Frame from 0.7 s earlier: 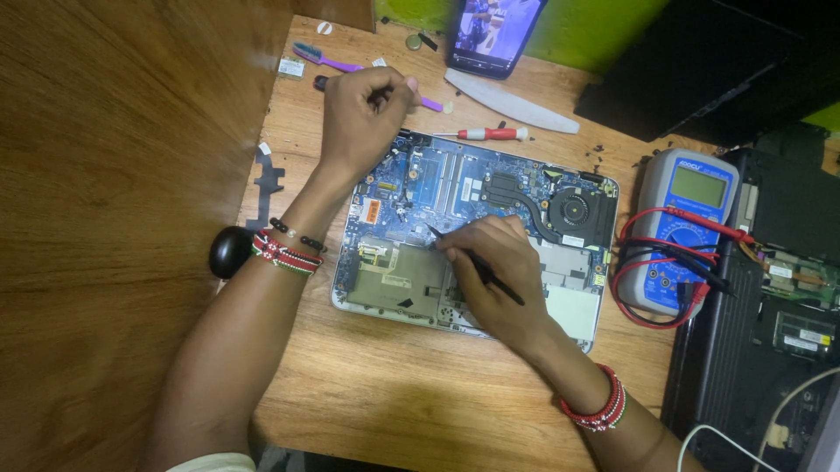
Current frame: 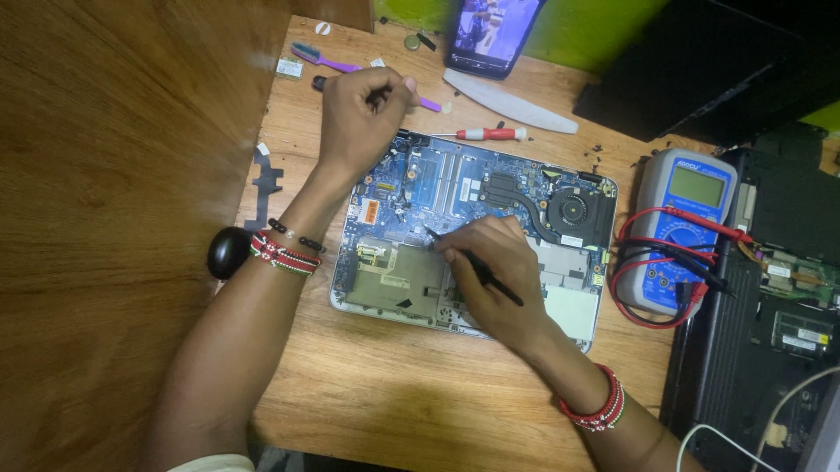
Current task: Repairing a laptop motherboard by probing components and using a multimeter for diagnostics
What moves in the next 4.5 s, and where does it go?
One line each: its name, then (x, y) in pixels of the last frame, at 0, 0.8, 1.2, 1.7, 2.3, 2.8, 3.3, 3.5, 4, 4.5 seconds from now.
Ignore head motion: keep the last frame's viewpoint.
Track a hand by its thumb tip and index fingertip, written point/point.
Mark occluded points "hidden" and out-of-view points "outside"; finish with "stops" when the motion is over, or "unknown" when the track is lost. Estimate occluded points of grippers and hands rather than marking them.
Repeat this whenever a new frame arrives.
black tweezers: (480, 267) (480, 267) (485, 269) (537, 260) (642, 372) (610, 384) (607, 403) stops
red and black test leads: (672, 260) (672, 260) (672, 260) (672, 260) (672, 260) (672, 260) (672, 260) (672, 260) (653, 236) (643, 237)
left hand: (416, 81)/(418, 102) (416, 80)/(420, 103) (415, 80)/(417, 103) (441, 73)/(441, 92) (412, 74)/(417, 98) (411, 78)/(421, 100) (406, 80)/(419, 97) (415, 81)/(416, 102) stops
right hand: (449, 249)/(436, 252) (449, 246)/(435, 248) (455, 246)/(443, 247) (506, 237)/(495, 215) (626, 403)/(633, 381) (601, 406)/(612, 377) (659, 371)/(708, 338) (625, 306)/(745, 248) (607, 275)/(693, 201) (608, 276)/(685, 200)

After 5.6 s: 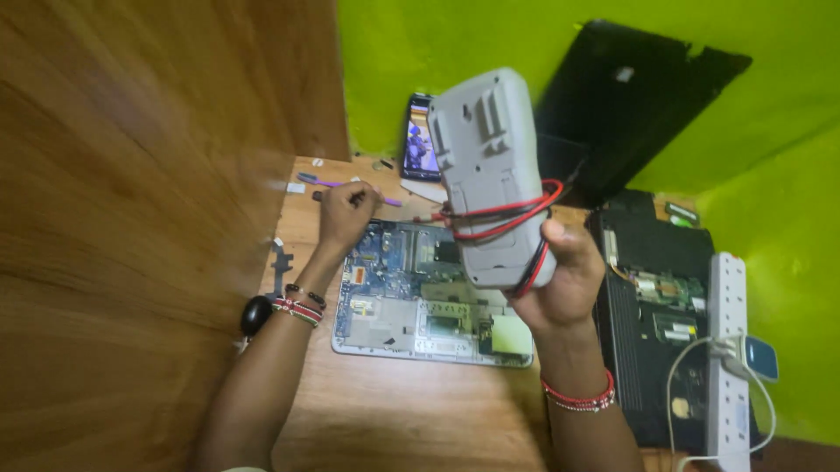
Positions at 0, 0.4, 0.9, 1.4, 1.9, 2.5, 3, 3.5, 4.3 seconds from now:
blue and grey multimeter: (492, 181) (478, 197) (492, 188) (435, 143) (323, 167) (313, 129) (367, 99) (379, 132) (426, 161)
red and black test leads: (503, 220) (499, 227) (516, 222) (491, 212) (500, 245) (682, 356) (666, 374) (642, 319) (559, 308)
left hand: (378, 191)/(381, 201) (376, 181)/(378, 195) (493, 186)/(456, 121) (467, 168)/(355, 91) (237, 125)/(315, 97) (239, 106)/(279, 80) (409, 135)/(320, 63) (311, 113)/(351, 101) (371, 138)/(395, 117)
right hand: (554, 229)/(501, 181) (492, 240)/(492, 192) (491, 249)/(509, 200) (506, 219)/(494, 198) (526, 235)/(509, 216) outside/(795, 233) outside/(817, 278) (622, 302)/(619, 285) (525, 281)/(506, 260)

